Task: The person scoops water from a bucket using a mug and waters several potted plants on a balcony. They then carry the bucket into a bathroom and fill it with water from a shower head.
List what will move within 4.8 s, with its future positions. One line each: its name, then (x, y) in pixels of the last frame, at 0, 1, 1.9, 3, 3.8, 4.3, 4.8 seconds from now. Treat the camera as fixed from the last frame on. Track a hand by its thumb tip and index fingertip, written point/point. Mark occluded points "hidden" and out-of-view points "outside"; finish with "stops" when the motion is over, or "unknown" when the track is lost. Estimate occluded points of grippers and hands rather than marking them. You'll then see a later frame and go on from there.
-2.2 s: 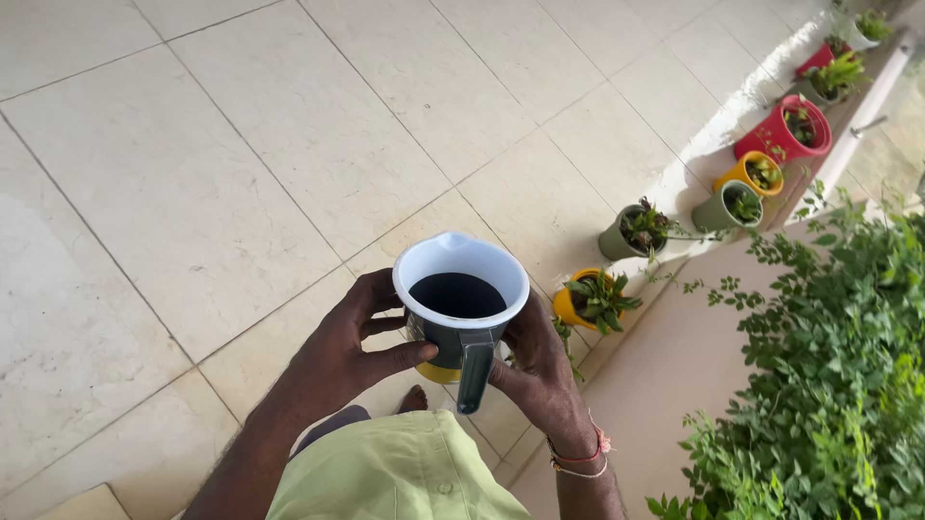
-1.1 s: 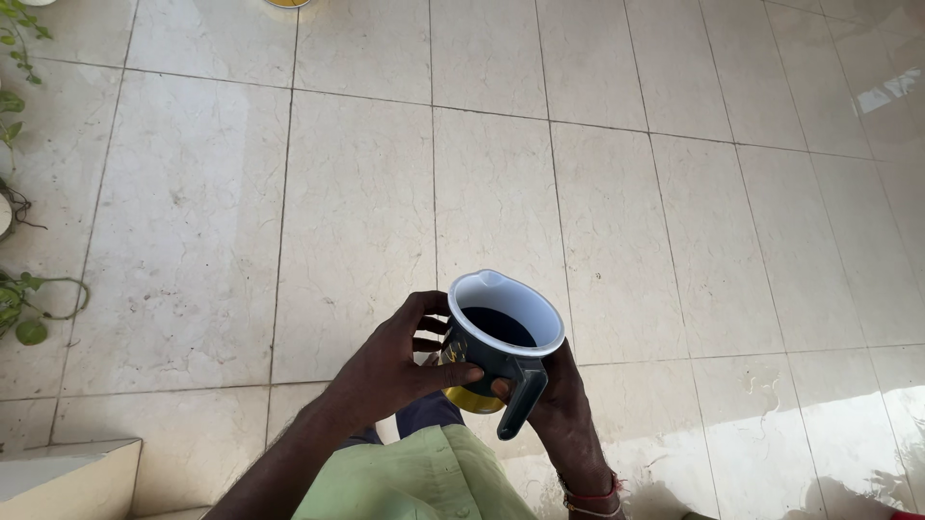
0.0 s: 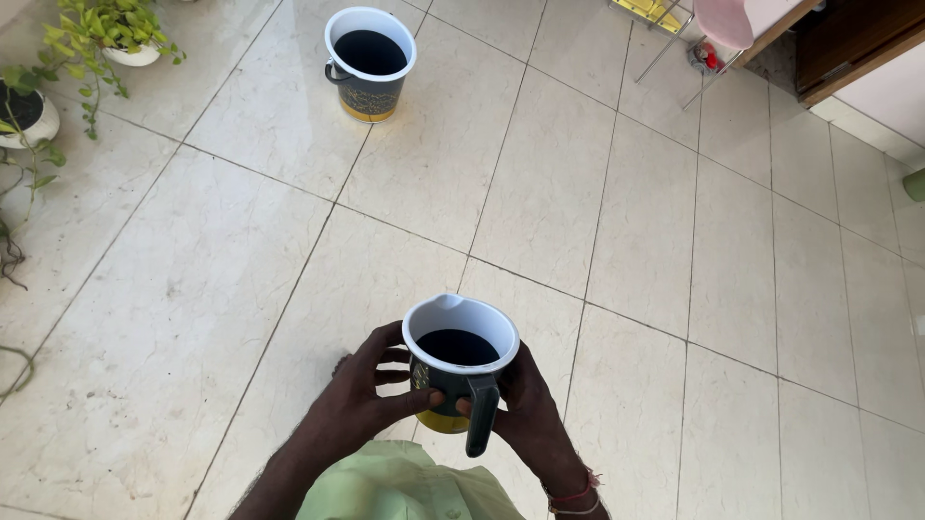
dark green mug with white rim: (458, 358) (473, 48) outside outside outside outside (378, 20)
left hand: (443, 394)/(410, 327) (471, 61)/(435, 46) outside outside outside outside (359, 30)/(336, 35)
right hand: (454, 406)/(485, 331) (487, 78)/(491, 34) outside outside outside outside (391, 30)/(375, 9)

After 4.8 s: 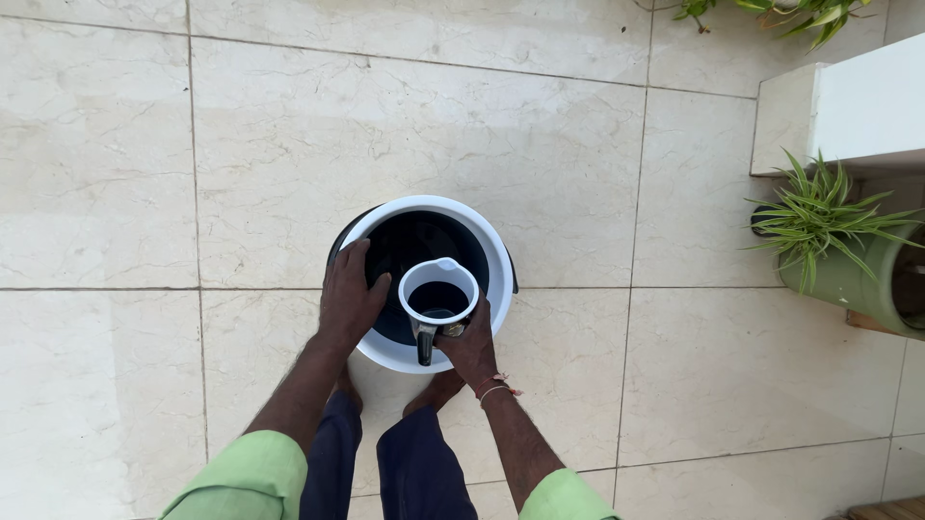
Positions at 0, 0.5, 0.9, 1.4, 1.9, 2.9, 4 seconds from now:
dark green mug with white rim: (438, 300) (435, 275) (440, 296) (447, 308) (452, 311) (475, 327) outside
dark bucket with white rim: (425, 282) (434, 288) (455, 298) (461, 305) (463, 309) (413, 270) (413, 270)
left hand: (388, 277)/(364, 238) (382, 258)/(360, 233) (408, 277)/(404, 260) (426, 304)/(420, 287) (432, 314)/(425, 295) (412, 350)/(406, 273) outside
right hand: (419, 337)/(467, 282) (434, 302)/(455, 243) (427, 301)/(446, 276) (423, 302)/(447, 291) (440, 295)/(472, 282) (446, 384)/(527, 300) outside/(865, 504)

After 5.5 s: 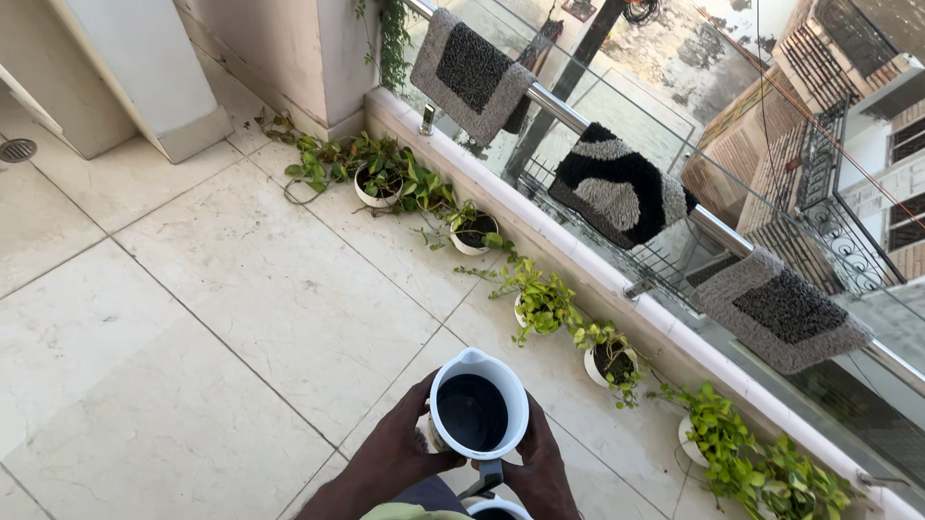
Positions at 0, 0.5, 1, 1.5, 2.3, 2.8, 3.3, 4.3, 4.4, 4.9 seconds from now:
dark green mug with white rim: (476, 410) (447, 289) (403, 213) (348, 133) (306, 29) outside outside outside outside outside
left hand: (464, 457)/(447, 365) (454, 333)/(408, 266) (402, 237)/(368, 191) (344, 148)/(317, 113) (308, 33)/(270, 11) outside outside outside outside outside
right hand: (476, 465)/(515, 385) (462, 331)/(472, 263) (420, 252)/(433, 202) (365, 166)/(379, 128) (324, 53)/(338, 31) outside outside outside outside outside

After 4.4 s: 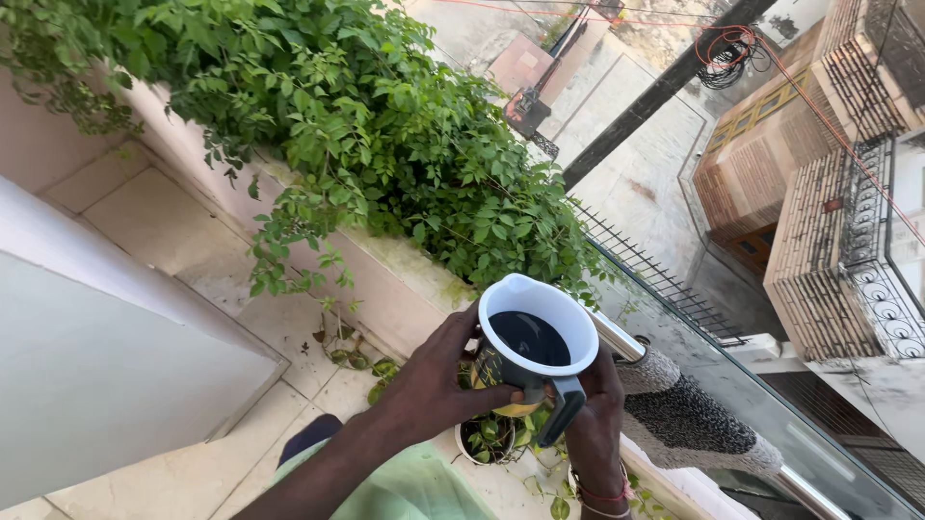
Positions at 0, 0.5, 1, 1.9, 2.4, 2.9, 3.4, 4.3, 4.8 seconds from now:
dark green mug with white rim: (530, 344) (567, 313) (541, 236) (438, 89) (378, 21) (436, 54) (506, 175) (530, 222) (534, 272)
left hand: (521, 411)/(493, 309) (550, 346)/(530, 264) (524, 238)/(511, 195) (428, 92)/(399, 74) (376, 15)/(343, 10) (431, 68)/(386, 39) (485, 183)/(472, 135) (505, 224)/(501, 174) (508, 265)/(520, 216)
right hand: (548, 385)/(572, 339) (579, 346)/(606, 311) (559, 254)/(579, 240) (459, 77)/(468, 67) outside/(400, 1) (458, 50)/(466, 37) (520, 199)/(541, 185) (541, 262)/(567, 244) (517, 327)/(566, 307)

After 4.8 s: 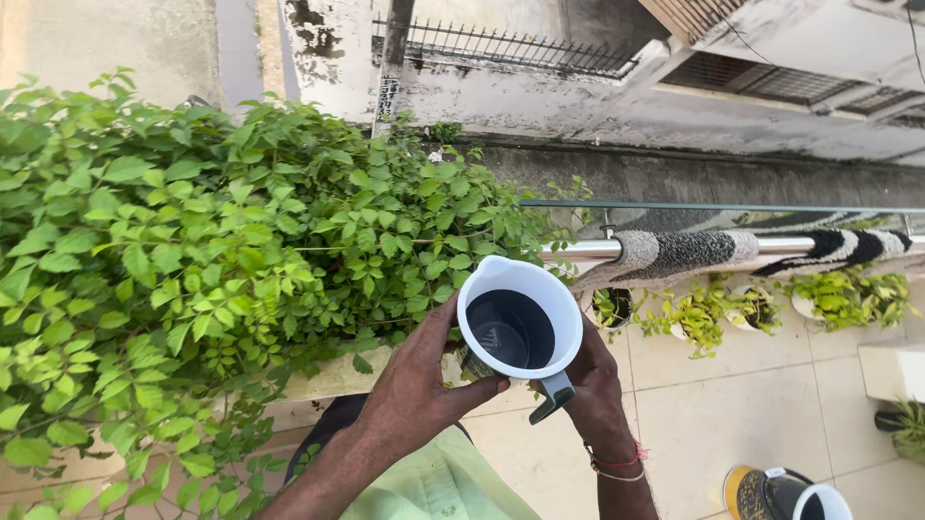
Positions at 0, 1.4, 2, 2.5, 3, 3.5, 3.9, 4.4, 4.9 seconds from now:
dark green mug with white rim: (516, 325) (700, 464) (703, 460) (739, 426) (717, 403) (723, 376) (706, 372) (640, 377) (593, 372)
left hand: (506, 386)/(464, 289) (706, 517)/(680, 422) (716, 516)/(685, 429) (767, 473)/(713, 402) (742, 452)/(682, 384) (745, 413)/(685, 365) (726, 403)/(664, 371) (661, 405)/(615, 380) (608, 393)/(570, 371)
right hand: (530, 377)/(555, 309) (689, 515)/(709, 434) (697, 505)/(713, 431) (748, 468)/(744, 388) (731, 443)/(730, 371) (745, 413)/(729, 343) (737, 398)/(712, 339) (669, 398)/(644, 348) (612, 389)/(595, 352)

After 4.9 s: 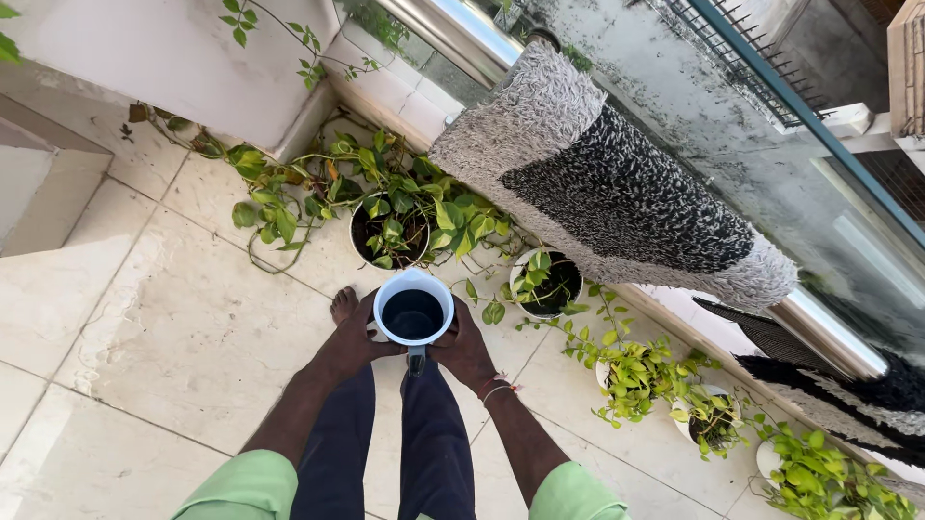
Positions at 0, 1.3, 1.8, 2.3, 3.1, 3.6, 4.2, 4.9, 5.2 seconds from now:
dark green mug with white rim: (413, 312) (394, 288) (391, 289) (411, 327) (531, 391) (570, 403) (564, 380) (565, 369) (564, 368)
left hand: (405, 350)/(388, 290) (383, 313)/(368, 270) (379, 322)/(365, 271) (393, 363)/(386, 302) (515, 425)/(509, 360) (555, 435)/(550, 373) (546, 411)/(540, 352) (556, 393)/(547, 342) (555, 392)/(546, 341)
right hand: (419, 349)/(441, 294) (400, 312)/(420, 272) (393, 323)/(420, 273) (406, 366)/(443, 318) (523, 425)/(557, 384) (561, 438)/(594, 398) (557, 415)/(588, 378) (562, 395)/(583, 363) (563, 394)/(583, 364)

